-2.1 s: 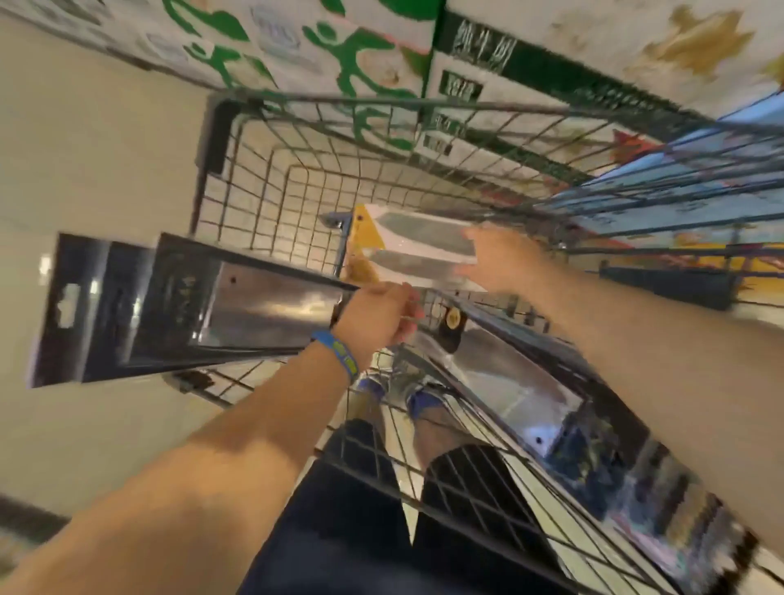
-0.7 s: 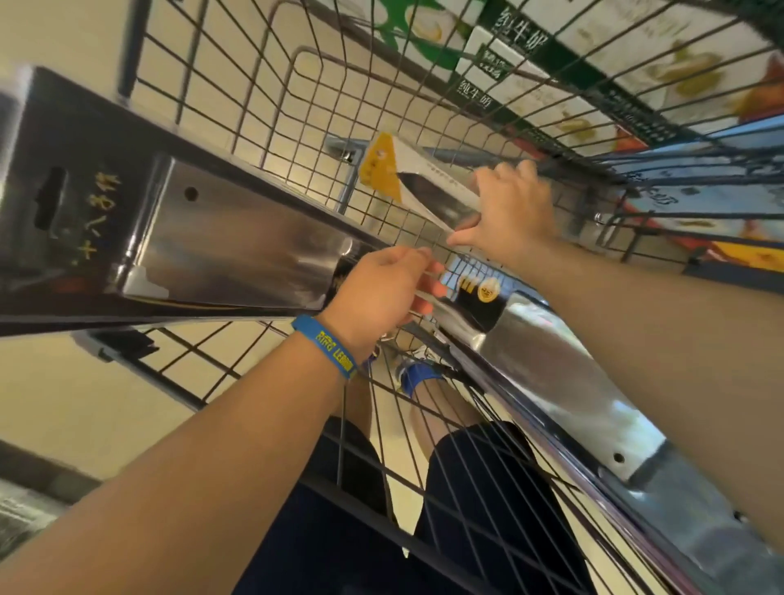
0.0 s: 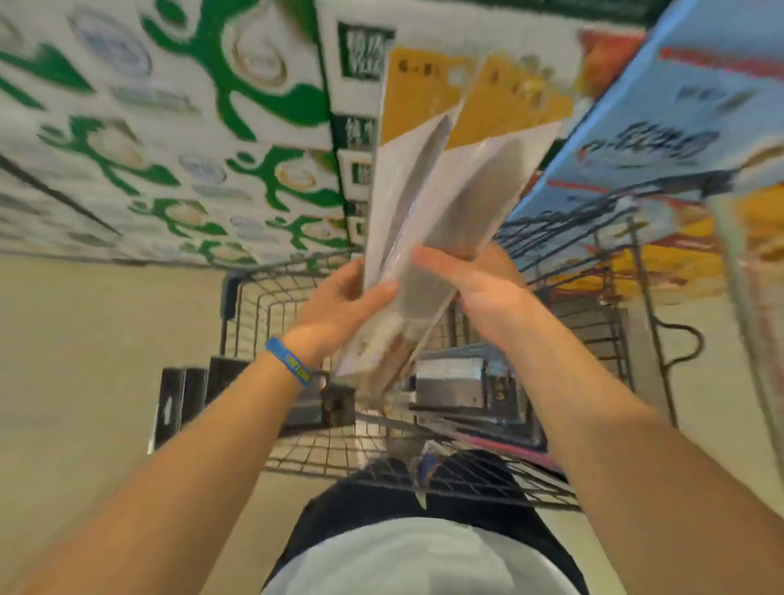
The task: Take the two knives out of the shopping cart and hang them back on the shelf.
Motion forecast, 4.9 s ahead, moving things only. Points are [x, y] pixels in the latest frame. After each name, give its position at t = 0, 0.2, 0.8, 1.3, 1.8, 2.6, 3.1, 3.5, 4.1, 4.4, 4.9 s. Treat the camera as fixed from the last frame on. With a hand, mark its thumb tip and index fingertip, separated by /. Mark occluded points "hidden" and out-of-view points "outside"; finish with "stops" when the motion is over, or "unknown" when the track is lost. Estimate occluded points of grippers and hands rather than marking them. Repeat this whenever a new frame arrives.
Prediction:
chef's knife in yellow-white pack: [387, 221] [454, 208] outside hidden hidden hidden hidden hidden hidden hidden hidden
chef's knife in yellow-white pack: [456, 233] [508, 266] hidden hidden hidden hidden hidden hidden hidden hidden hidden
left hand: [392, 282]/[392, 268] [484, 240]/[489, 250] unknown
right hand: [412, 253]/[412, 239] [509, 205]/[505, 198] unknown

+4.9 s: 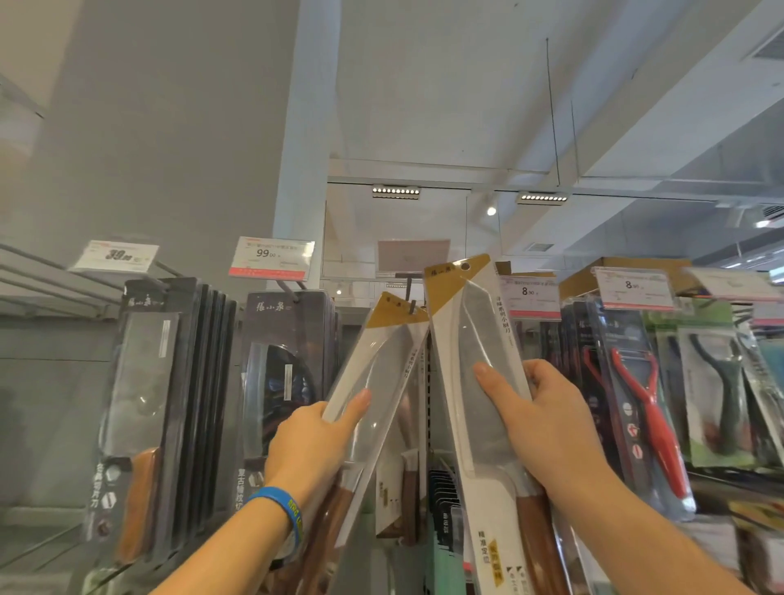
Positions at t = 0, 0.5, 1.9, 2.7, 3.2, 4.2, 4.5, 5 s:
chef's knife in yellow-white pack: [365, 429] [385, 430] hidden hidden [385, 440] stops
chef's knife in yellow-white pack: [490, 436] [487, 452] [425, 459] [422, 457] [425, 455] [433, 460] [440, 460] [431, 454]
price tag marked 49: [413, 256] [409, 288] [411, 278] [411, 276] [414, 277] [413, 279] [413, 276] [412, 273]
left hand: [367, 387]/[348, 431] [402, 394]/[367, 394] [394, 274]/[389, 280] [397, 273]/[389, 279] [398, 274]/[388, 285] [399, 275]/[390, 281] [399, 272]/[390, 278] [408, 269]/[387, 282]
right hand: [482, 364]/[497, 375] [476, 384]/[490, 400] [423, 384]/[425, 410] [426, 380]/[427, 406] [434, 377]/[434, 401] [435, 378]/[434, 411] [445, 380]/[441, 404] [428, 381]/[433, 407]

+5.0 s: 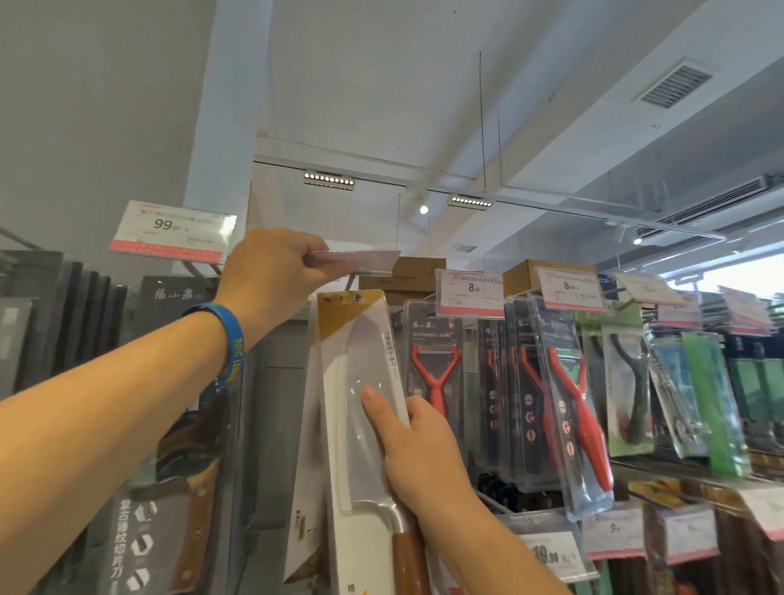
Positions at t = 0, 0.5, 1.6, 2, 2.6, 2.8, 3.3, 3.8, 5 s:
chef's knife in yellow-white pack: [371, 466] [368, 463] [348, 445] [308, 499] hidden hidden hidden hidden hidden
price tag marked 49: [358, 260] [357, 260] [355, 291] hidden hidden hidden hidden hidden hidden
left hand: [353, 255]/[326, 270] [346, 253]/[325, 273] [282, 398]/[290, 366] unknown
right hand: [371, 384]/[374, 412] [366, 379]/[363, 412] [334, 411]/[349, 412] unknown

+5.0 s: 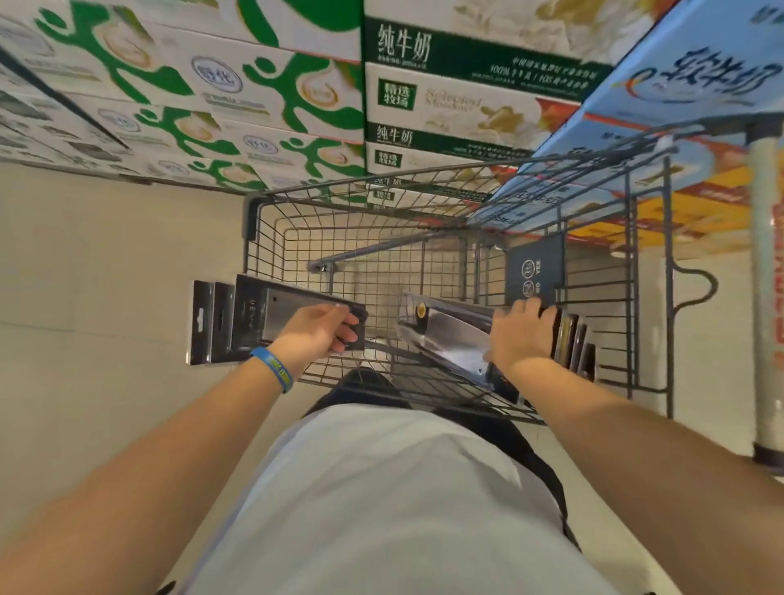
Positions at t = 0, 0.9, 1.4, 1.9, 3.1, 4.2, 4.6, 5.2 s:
steel cleaver in black pack: [463, 341] [459, 350] [451, 309] [459, 202] outside outside outside hidden
left hand: [344, 305]/[356, 324] [378, 325]/[386, 342] [420, 333]/[433, 255] [456, 237]/[449, 199] outside outside unknown
right hand: [488, 349]/[509, 318] [494, 350]/[490, 348] [502, 299]/[496, 303] [534, 138]/[611, 30] outside outside unknown

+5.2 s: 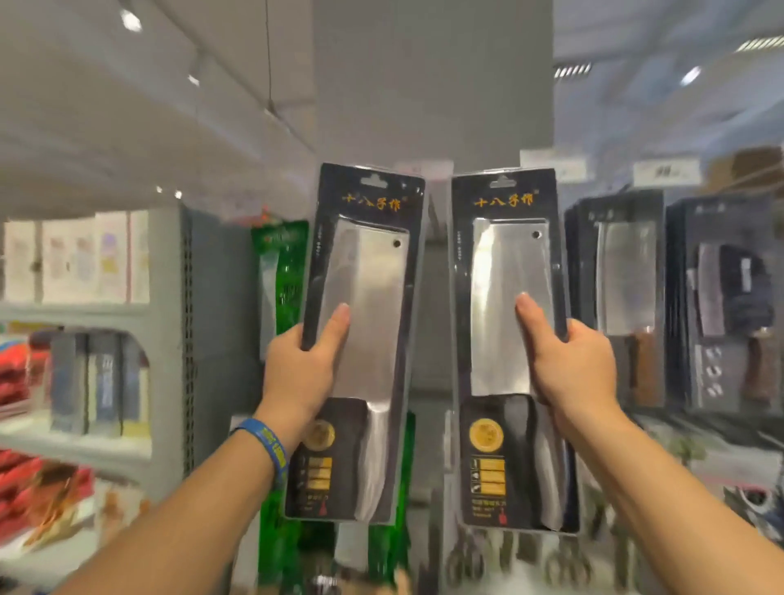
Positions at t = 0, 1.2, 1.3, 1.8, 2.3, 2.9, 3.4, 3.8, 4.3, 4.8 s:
steel cleaver in black pack: [355, 343] [367, 303] [362, 312] [353, 316] [341, 305] [350, 319] [360, 333] [359, 316] [347, 314] [376, 323]
steel cleaver in black pack: [512, 350] [512, 275] [510, 278] [500, 290] [498, 293] [491, 303] [497, 317] [505, 307] [490, 316] [496, 322]
price tag marked 89: [425, 174] [402, 152] [403, 153] [403, 157] [401, 156] [401, 158] [410, 164] [411, 157] [413, 159] [416, 174]
left hand: [346, 305]/[344, 329] [395, 281]/[397, 306] [395, 281]/[397, 305] [382, 284]/[386, 308] [390, 270]/[385, 303] [388, 278]/[393, 305] [409, 298]/[405, 324] [397, 284]/[397, 316] [395, 275]/[396, 305] [401, 277]/[399, 300]
right hand: [525, 290]/[557, 350] [500, 225]/[537, 258] [501, 230]/[540, 269] [494, 243]/[534, 284] [495, 238]/[538, 274] [487, 245]/[534, 274] [483, 252]/[521, 277] [499, 248]/[538, 277] [479, 257]/[521, 282] [489, 263]/[525, 293]

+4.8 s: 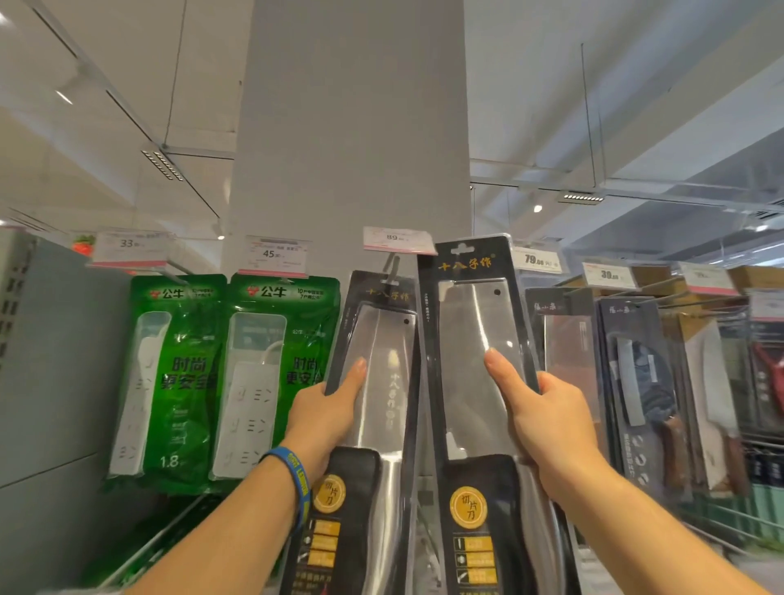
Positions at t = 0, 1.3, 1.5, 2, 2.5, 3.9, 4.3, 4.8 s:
steel cleaver in black pack: [365, 436] [337, 422] [337, 422] [337, 422] [337, 422] [337, 422] hidden hidden
steel cleaver in black pack: [492, 423] [420, 432] [403, 431] [415, 436] [407, 428] [391, 420] [377, 413] [377, 413]
left hand: [364, 360]/[345, 387] [375, 250]/[382, 238] [376, 250]/[378, 245] [374, 247]/[376, 241] [370, 237]/[371, 235] [373, 254]/[377, 243] [370, 431]/[371, 419] outside
right hand: [490, 352]/[514, 387] [417, 360]/[443, 405] [401, 364]/[419, 398] [416, 371]/[452, 420] [406, 366]/[423, 389] [389, 373]/[423, 390] [433, 475]/[444, 502] outside

